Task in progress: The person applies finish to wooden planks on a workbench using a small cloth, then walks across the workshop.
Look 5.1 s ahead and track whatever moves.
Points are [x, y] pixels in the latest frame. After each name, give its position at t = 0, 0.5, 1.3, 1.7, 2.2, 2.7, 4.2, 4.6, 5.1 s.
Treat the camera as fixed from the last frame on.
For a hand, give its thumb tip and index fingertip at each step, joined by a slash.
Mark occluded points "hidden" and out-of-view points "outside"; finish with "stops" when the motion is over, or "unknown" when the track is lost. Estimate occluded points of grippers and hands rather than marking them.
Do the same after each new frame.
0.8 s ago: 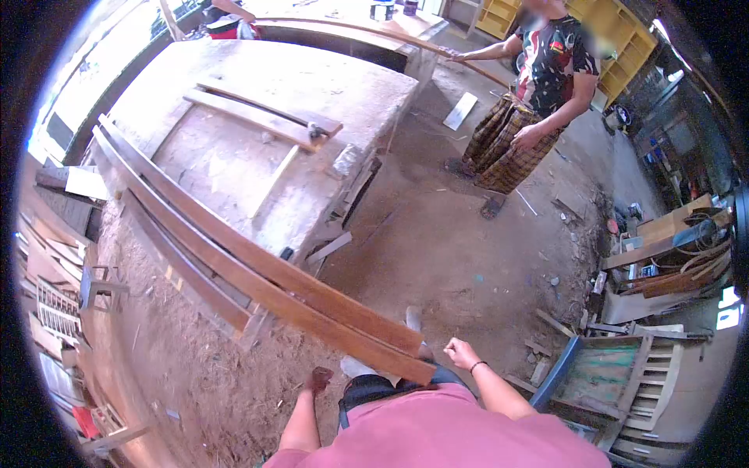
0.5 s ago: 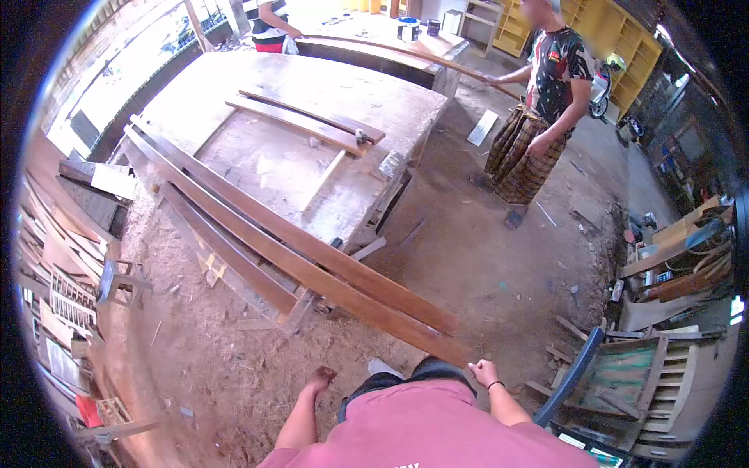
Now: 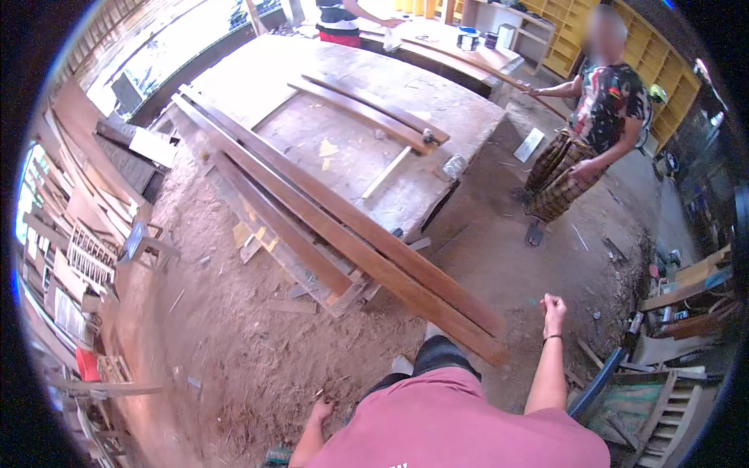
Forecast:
small cigarette: [320, 393] [305, 379] [234, 362] [208, 353] [213, 337] hidden hidden hidden hidden
left hand: [337, 400]/[336, 400] [325, 385]/[323, 384] [254, 385]/[256, 387] [210, 353]/[211, 354] [215, 336]/[216, 337] [205, 277]/[206, 279] [215, 216]/[216, 219] [219, 218]/[221, 221] [227, 237]/[228, 240]
right hand: [547, 296]/[546, 301] [391, 242]/[390, 241] [266, 305]/[271, 295] [250, 272]/[252, 247] [250, 226]/[258, 207] [227, 199]/[231, 188] [233, 308]/[236, 314] [255, 290]/[261, 295] [297, 325]/[303, 328]

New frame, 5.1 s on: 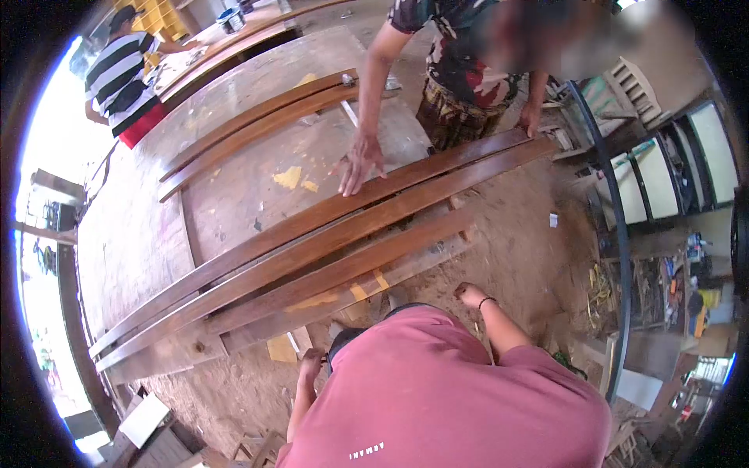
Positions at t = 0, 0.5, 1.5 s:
left hand: [321, 351]/[322, 351] [339, 353]/[338, 353] [338, 355]/[337, 355]
right hand: [455, 295]/[457, 292] [472, 275]/[468, 272] [396, 223]/[393, 200]

